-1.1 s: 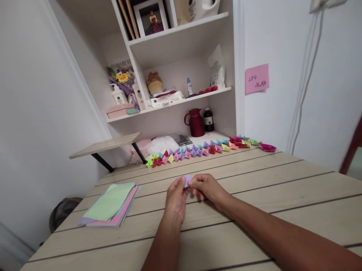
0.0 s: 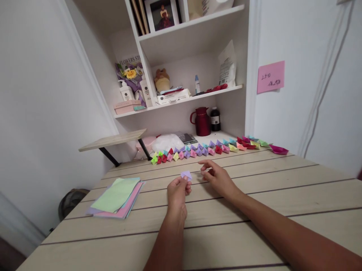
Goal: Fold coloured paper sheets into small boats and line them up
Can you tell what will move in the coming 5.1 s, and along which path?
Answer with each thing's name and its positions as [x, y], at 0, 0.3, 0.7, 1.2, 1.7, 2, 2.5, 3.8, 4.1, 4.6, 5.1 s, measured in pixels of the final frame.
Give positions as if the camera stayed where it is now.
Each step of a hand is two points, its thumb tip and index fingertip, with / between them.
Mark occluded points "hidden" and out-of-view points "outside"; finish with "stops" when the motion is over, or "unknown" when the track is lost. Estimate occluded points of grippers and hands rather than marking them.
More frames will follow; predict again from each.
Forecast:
small folded purple paper: [187, 176] [190, 176] [196, 176] [196, 176] [196, 179] [198, 182] stops
left hand: [189, 176]/[189, 181] [193, 176]/[193, 181] [199, 178]/[197, 183] [198, 177]/[198, 181] [195, 182]/[197, 182] [199, 184]/[200, 184] [199, 185]/[201, 186] [197, 183]/[199, 184] [193, 182]/[196, 182] [197, 182]/[198, 180] [196, 183]/[199, 181]
right hand: [202, 172]/[198, 166] [198, 177]/[199, 180] [199, 182]/[204, 183] [199, 178]/[204, 187] [206, 170]/[202, 164] [202, 179]/[199, 178] [200, 181]/[200, 181] [203, 182]/[202, 184] [203, 182]/[204, 185] [204, 182]/[203, 184] [201, 181]/[201, 182]

